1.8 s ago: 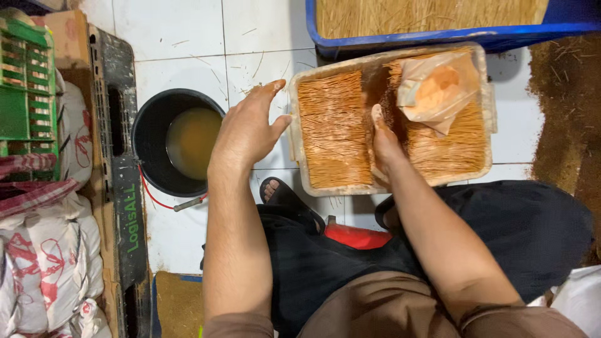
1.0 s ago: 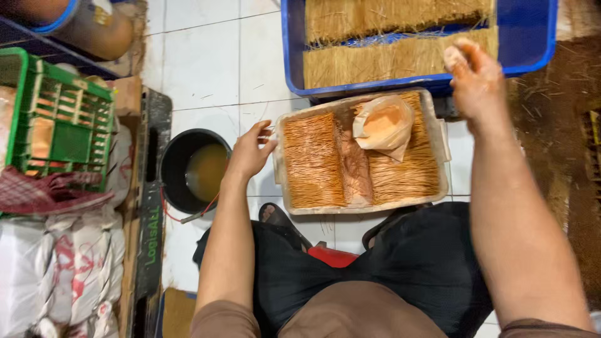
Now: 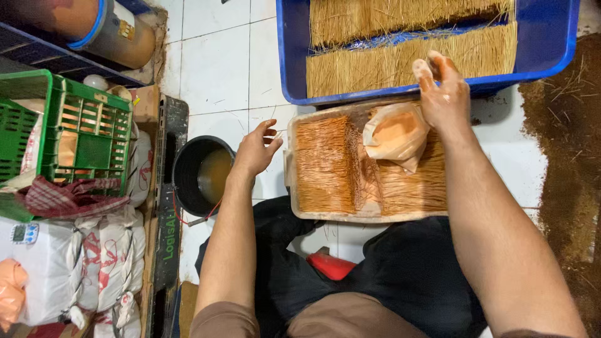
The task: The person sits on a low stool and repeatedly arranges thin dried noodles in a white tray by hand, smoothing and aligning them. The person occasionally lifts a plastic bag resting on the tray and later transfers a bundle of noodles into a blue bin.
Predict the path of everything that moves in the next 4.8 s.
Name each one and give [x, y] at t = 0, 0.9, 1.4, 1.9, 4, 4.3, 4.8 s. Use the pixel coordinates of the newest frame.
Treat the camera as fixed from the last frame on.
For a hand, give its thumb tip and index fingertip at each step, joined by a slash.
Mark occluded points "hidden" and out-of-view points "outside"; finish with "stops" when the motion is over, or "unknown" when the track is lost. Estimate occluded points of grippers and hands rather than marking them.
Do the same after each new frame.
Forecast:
left hand: [280, 141]/[274, 122] [293, 130]/[289, 135] [272, 111]/[267, 98] [265, 111]/[259, 93] [249, 94]/[243, 80] [255, 97]/[249, 82] [266, 106]/[261, 86]
right hand: [419, 65]/[433, 54] [356, 109]/[364, 91] [298, 167]/[301, 144] [298, 148]/[306, 125] [471, 73]/[495, 58] [340, 117]/[355, 110] [348, 111]/[357, 121]

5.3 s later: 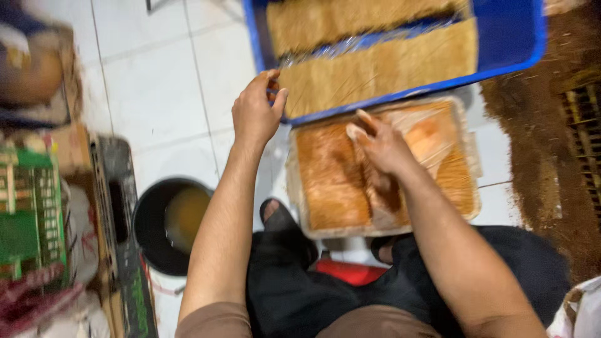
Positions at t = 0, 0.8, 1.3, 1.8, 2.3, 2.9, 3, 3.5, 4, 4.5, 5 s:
bundle of thin pale yellow dried noodles: hidden hidden [419, 7] [421, 2] [426, 2] outside [414, 33] [399, 0] [372, 41] [308, 153] [303, 180]
left hand: [287, 90]/[279, 72] [383, 9]/outside [404, 16]/[384, 11] [414, 2]/[387, 14] outside/[389, 11] [418, 5]/[391, 10] [414, 42]/[401, 39] outside [365, 32]/[331, 39] [299, 158]/[294, 156] [299, 195]/[300, 194]
right hand: [361, 125]/[371, 106] [445, 1]/outside [436, 18]/[450, 19] [419, 6]/[430, 10] [427, 4]/[436, 11] [428, 8]/[431, 8] [422, 51]/[425, 47] outside/[434, 5] [374, 38]/[372, 30] [308, 159]/[308, 131] [299, 174]/[287, 136]

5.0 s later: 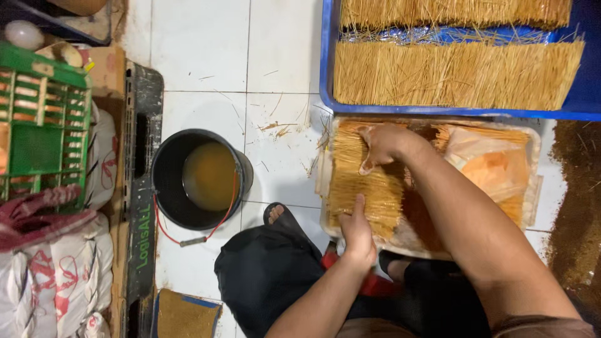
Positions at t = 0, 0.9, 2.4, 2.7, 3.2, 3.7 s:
bundle of thin pale yellow dried noodles: [366, 183] [352, 175] [349, 160] [357, 167] [363, 152] [360, 152]
left hand: [358, 197]/[356, 194] [340, 184]/[344, 179] [337, 186]/[342, 185] [349, 191]/[354, 187] [352, 189]/[353, 189] [356, 215]/[349, 205]
right hand: [363, 175]/[356, 130] [351, 163]/[344, 127] [355, 153]/[339, 127] [363, 133]/[353, 113] [364, 198]/[367, 187] [358, 196]/[359, 184]

